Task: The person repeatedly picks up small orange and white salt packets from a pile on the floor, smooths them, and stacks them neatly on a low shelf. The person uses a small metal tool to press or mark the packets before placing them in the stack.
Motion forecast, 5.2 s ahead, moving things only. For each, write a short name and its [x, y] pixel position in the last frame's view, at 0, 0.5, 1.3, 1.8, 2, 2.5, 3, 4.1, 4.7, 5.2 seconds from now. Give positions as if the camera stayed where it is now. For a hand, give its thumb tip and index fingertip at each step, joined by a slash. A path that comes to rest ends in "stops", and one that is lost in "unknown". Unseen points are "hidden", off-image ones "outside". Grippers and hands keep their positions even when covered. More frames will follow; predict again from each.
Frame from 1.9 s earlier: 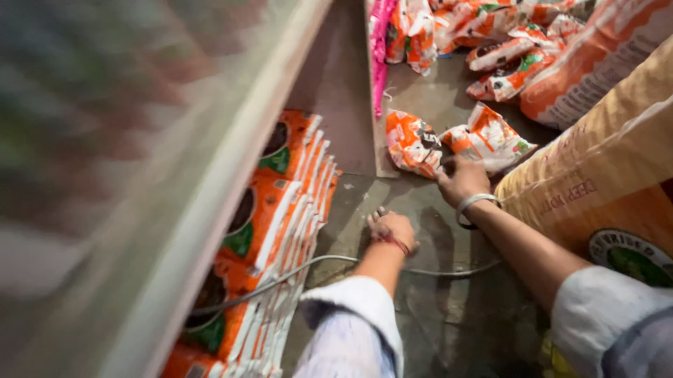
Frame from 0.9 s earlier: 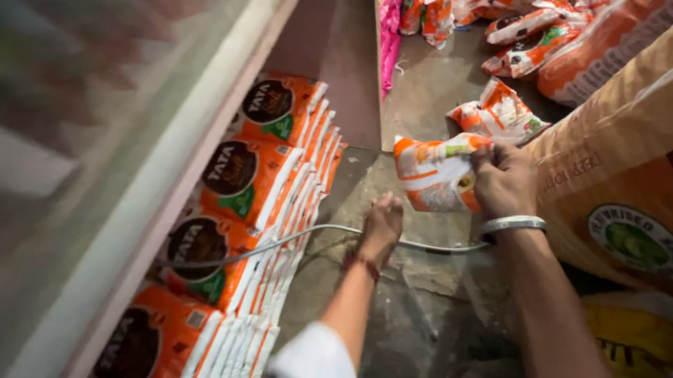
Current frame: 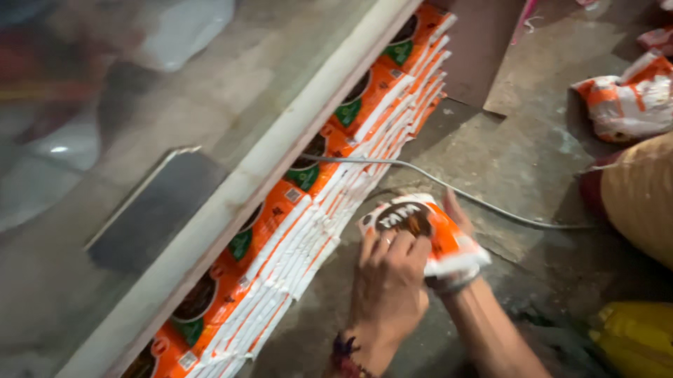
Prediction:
orange and white salt packet: [426, 235] [431, 265] [287, 312] hidden hidden hidden hidden hidden hidden hidden
orange and white salt packet: [629, 99] [629, 99] [629, 99] [629, 99] [629, 99] [629, 99] [629, 99] [616, 90] [564, 159] [481, 213]
left hand: [423, 262]/[425, 243] [457, 268]/[407, 205] [244, 294]/[241, 274] [196, 300]/[191, 290] [204, 300]/[200, 291] [202, 288]/[198, 281] [419, 214]/[417, 184] [495, 201]/[485, 177] [497, 183]/[476, 166] [418, 197]/[444, 195]
right hand: [449, 189]/[400, 197] [494, 214]/[409, 182] [280, 255]/[279, 244] [243, 272]/[236, 260] [245, 272]/[234, 258] [276, 268]/[267, 250] [433, 149]/[426, 145] [593, 118]/[670, 87] [637, 155]/[550, 128] [498, 230]/[462, 182]

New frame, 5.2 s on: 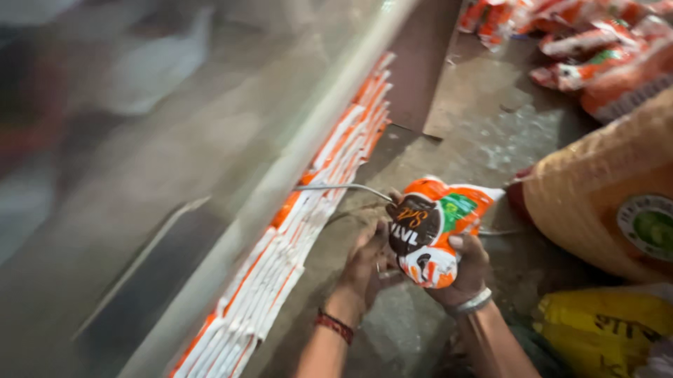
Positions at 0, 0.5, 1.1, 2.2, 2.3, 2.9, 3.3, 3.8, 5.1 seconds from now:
orange and white salt packet: [436, 229] [371, 303] [330, 333] [353, 303] [356, 299] [382, 275] [355, 283] outside hidden
left hand: [379, 219]/[401, 215] [362, 271]/[347, 254] [303, 291]/[314, 276] [362, 288]/[357, 273] [357, 283]/[359, 271] [358, 248]/[376, 238] [363, 283]/[358, 252] outside [194, 333]/[171, 328]
right hand: [454, 244]/[416, 201] [389, 258]/[374, 242] [339, 317]/[338, 295] [362, 240]/[351, 242] [360, 254]/[354, 253] [396, 234]/[390, 235] [385, 240]/[373, 237] [213, 327]/[206, 327] [239, 315]/[219, 300]

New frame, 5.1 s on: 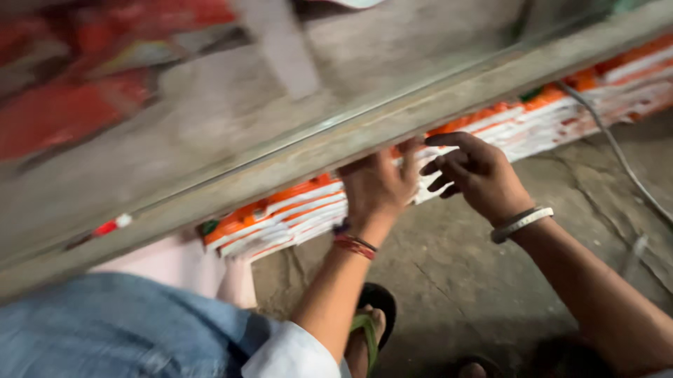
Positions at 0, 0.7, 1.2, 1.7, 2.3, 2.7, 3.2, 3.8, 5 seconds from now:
orange and white salt packet: hidden outside outside outside outside outside outside outside [544, 230]
left hand: [412, 147]/[396, 135] outside outside outside outside outside outside outside [490, 211]/[516, 207]
right hand: [443, 161]/[432, 141] outside outside outside outside outside outside outside [632, 280]/[628, 235]

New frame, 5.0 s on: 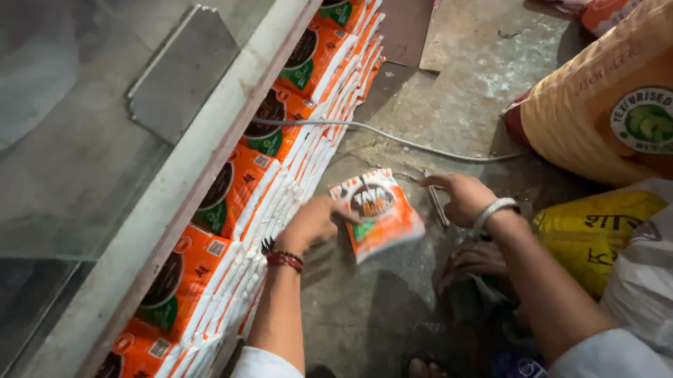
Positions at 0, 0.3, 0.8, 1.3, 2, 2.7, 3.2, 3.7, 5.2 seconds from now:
thin pen-like metal tool: [435, 200] [428, 186] [399, 182] [403, 184] [399, 186] [414, 191] [414, 194] [416, 195] [429, 204]
left hand: [333, 232]/[347, 212] [387, 208]/[361, 172] [387, 221]/[360, 187] [397, 231]/[367, 193] [398, 230]/[367, 193] [399, 227]/[374, 200] [392, 232]/[388, 212] [388, 227]/[385, 215] [342, 216]/[321, 207]
right hand: [443, 205]/[419, 177] [428, 203]/[442, 193] [405, 175]/[398, 175] [394, 193]/[397, 187] [394, 198]/[394, 191] [411, 194]/[417, 181] [409, 201]/[409, 189] [411, 196]/[408, 187] [353, 243]/[338, 202]

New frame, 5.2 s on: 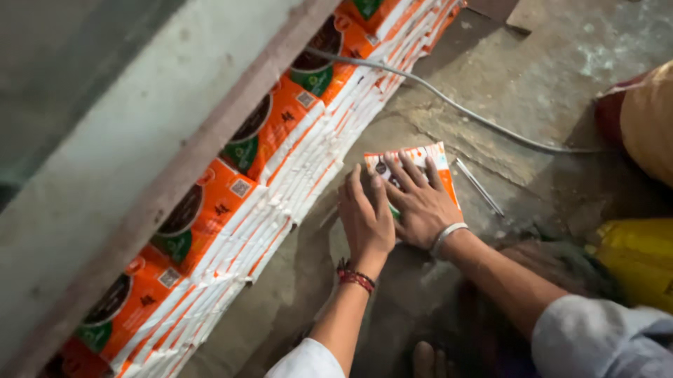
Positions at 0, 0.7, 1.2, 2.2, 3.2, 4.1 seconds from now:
left hand: [379, 181]/[356, 166] [407, 183]/[397, 182] [380, 188]/[374, 169] [90, 356]/[60, 365] [120, 297]/[109, 294] [331, 129]/[330, 118]
right hand: [382, 212]/[376, 164] [435, 173]/[454, 179] [431, 149]/[419, 149] [86, 330]/[85, 339] [138, 240]/[135, 239] [332, 100]/[324, 93]

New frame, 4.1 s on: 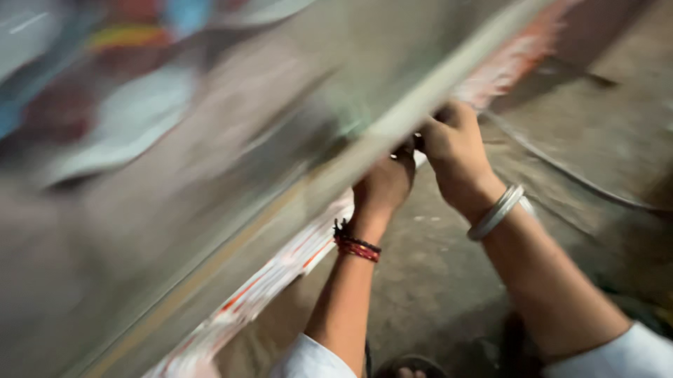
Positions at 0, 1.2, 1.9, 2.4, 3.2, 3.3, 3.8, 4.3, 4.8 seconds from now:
left hand: [405, 149]/[404, 139] [656, 161]/[631, 172] outside outside outside outside outside outside [671, 64]/[659, 44]
right hand: [411, 124]/[405, 117] outside/[669, 205] unknown

